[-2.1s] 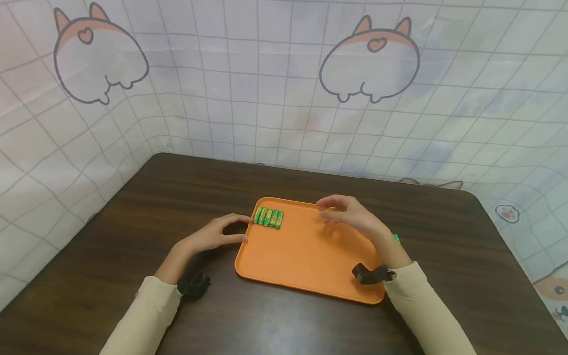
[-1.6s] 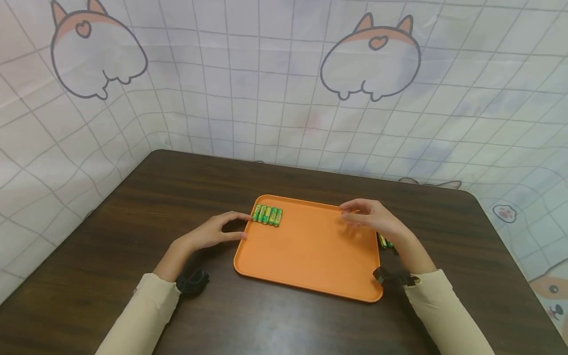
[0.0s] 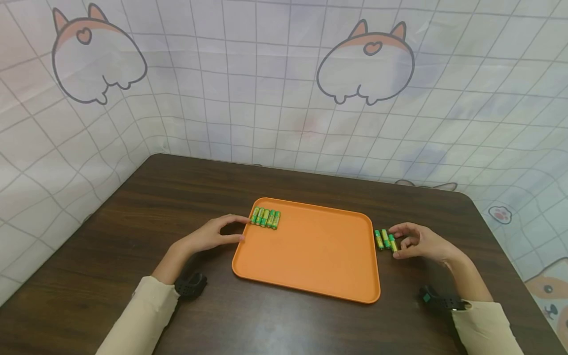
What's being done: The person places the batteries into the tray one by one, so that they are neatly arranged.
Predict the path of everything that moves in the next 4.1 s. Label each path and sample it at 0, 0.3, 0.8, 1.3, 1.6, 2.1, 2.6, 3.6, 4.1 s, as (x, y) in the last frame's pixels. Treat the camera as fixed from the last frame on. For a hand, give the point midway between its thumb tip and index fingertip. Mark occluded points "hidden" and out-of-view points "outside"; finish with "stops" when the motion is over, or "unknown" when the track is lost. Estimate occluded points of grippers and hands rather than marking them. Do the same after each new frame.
green and yellow battery: (393, 244) (393, 244) (395, 245) (388, 239) (376, 236) (358, 233) (344, 228) (306, 222) (294, 224)
right hand: (387, 240) (388, 242) (389, 242) (382, 238) (372, 234) (354, 232) (340, 227) (304, 220) (293, 221)

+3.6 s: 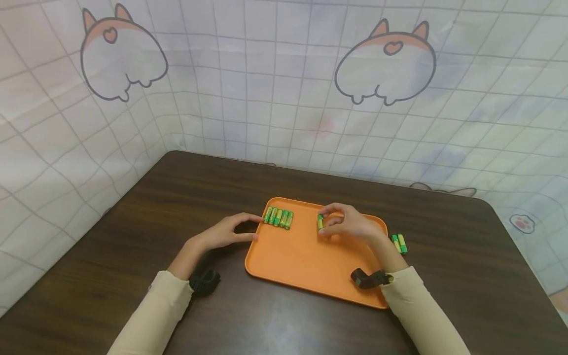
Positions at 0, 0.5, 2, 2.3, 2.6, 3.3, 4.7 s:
green and yellow battery: (320, 223) (308, 224) (294, 221) stops
right hand: (318, 220) (306, 221) (294, 216) (297, 215) (301, 218) (311, 224) (378, 226)

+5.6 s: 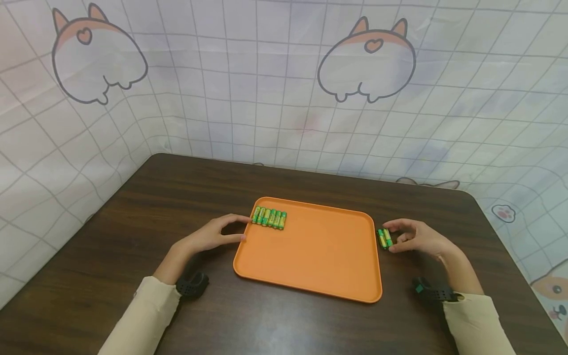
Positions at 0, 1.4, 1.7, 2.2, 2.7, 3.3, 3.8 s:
green and yellow battery: (388, 238) (386, 236) (381, 235) (369, 228) (350, 223) (327, 222) (311, 220)
right hand: (383, 234) (379, 233) (375, 232) (363, 225) (345, 221) (323, 220) (307, 218)

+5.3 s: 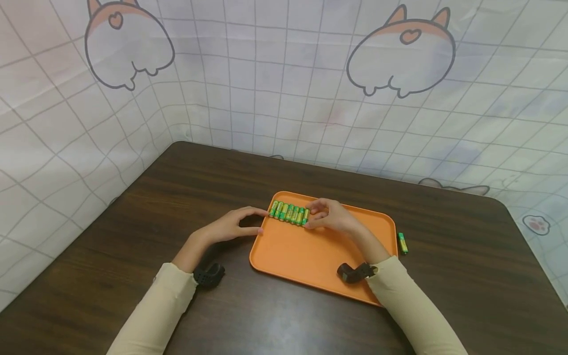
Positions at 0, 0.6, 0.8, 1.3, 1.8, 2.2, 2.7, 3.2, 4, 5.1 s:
right hand: (305, 215) (312, 214) (316, 216) (324, 215) (340, 218) (356, 217) (378, 220) (397, 229) (397, 238) (392, 232)

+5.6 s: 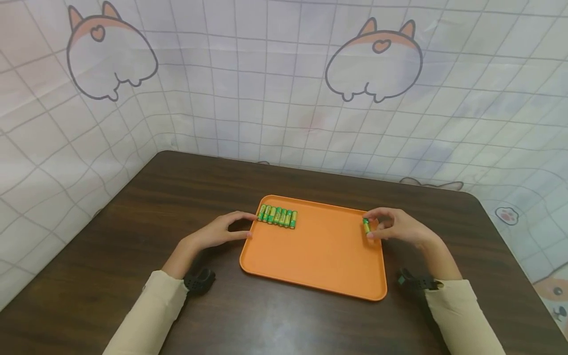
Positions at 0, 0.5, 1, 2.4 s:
green and yellow battery: (367, 227) (348, 224) (322, 218) hidden
right hand: (362, 225) (343, 221) (319, 217) unknown

